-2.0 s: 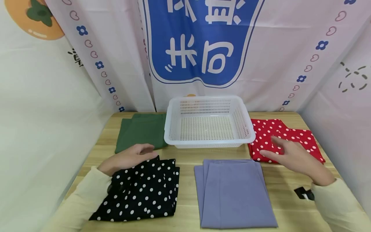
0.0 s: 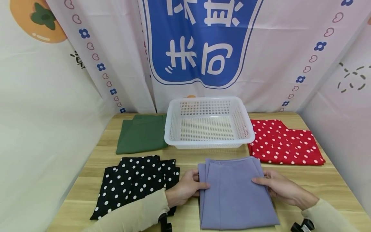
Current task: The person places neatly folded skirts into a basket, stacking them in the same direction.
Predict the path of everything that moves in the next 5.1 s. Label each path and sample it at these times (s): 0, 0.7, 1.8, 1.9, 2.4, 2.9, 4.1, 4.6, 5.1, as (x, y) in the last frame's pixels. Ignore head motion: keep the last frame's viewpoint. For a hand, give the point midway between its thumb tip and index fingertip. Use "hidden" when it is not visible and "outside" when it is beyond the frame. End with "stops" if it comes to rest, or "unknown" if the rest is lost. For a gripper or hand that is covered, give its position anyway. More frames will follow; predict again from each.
folded lavender skirt: (236, 192) (230, 186) (207, 126) (207, 123) (205, 120) (203, 128) stops
red polka-dot skirt: (284, 144) (284, 144) (284, 144) (284, 144) (284, 144) (284, 144) (284, 143) (284, 150) (290, 175)
left hand: (205, 179) (196, 171) (177, 117) (178, 114) (179, 112) (171, 109) unknown
right hand: (245, 177) (244, 170) (224, 117) (223, 114) (220, 113) (235, 106) (261, 141) (262, 148) (267, 171)

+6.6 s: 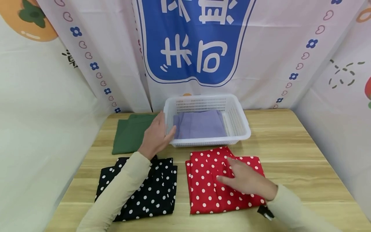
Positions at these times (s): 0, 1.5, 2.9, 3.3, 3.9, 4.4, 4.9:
red polka-dot skirt: (225, 182) (229, 182) (211, 136) (204, 117) (201, 124) stops
left hand: (164, 119) (187, 177) (165, 128) (165, 110) (151, 107) (132, 142) (133, 183)
right hand: (216, 169) (252, 170) (241, 124) (230, 108) (234, 108) (228, 110) (224, 117)

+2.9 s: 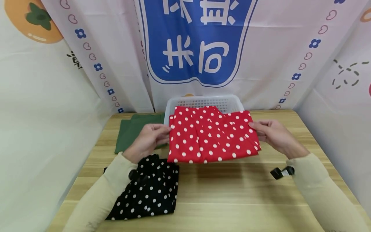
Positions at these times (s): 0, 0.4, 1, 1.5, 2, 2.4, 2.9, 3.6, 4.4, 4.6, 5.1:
red polka-dot skirt: (213, 136) (205, 118) (202, 124) stops
black polka-dot skirt: (142, 189) (142, 189) (142, 189) (142, 189) (138, 187) (143, 186) (211, 184) (221, 181) stops
left hand: (167, 128) (166, 110) (154, 107) (134, 142) (135, 182) (142, 181) (204, 177) (201, 161) (168, 168) (172, 169) (185, 170)
right hand: (243, 124) (232, 108) (236, 109) (230, 111) (226, 118) (226, 118) (226, 117) (236, 110) (265, 158) (262, 165) (251, 173)

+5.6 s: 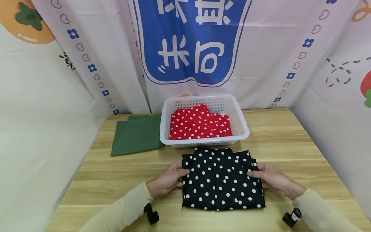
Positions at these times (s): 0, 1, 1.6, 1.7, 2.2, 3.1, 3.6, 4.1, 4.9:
black polka-dot skirt: (221, 180) (213, 162) (200, 119) (200, 118) (201, 120) (200, 123) stops
folded green skirt: (137, 135) (137, 135) (137, 135) (137, 135) (137, 135) (137, 135) (137, 134) (138, 135) (138, 159)
left hand: (186, 169) (170, 152) (164, 115) (165, 113) (166, 114) (138, 127) (147, 131) (150, 133) (149, 160)
right hand: (242, 172) (241, 154) (226, 113) (225, 112) (224, 112) (223, 110) (223, 115) unknown

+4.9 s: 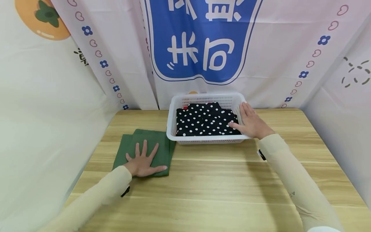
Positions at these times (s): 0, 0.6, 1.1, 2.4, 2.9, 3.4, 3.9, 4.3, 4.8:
folded green skirt: (145, 153) (149, 174) (191, 178) (208, 179) (208, 178) (210, 179) (214, 182) (212, 162) hidden
left hand: (156, 155) (163, 174) (206, 177) (169, 161) (182, 166) (182, 163) (178, 165) (173, 145) unknown

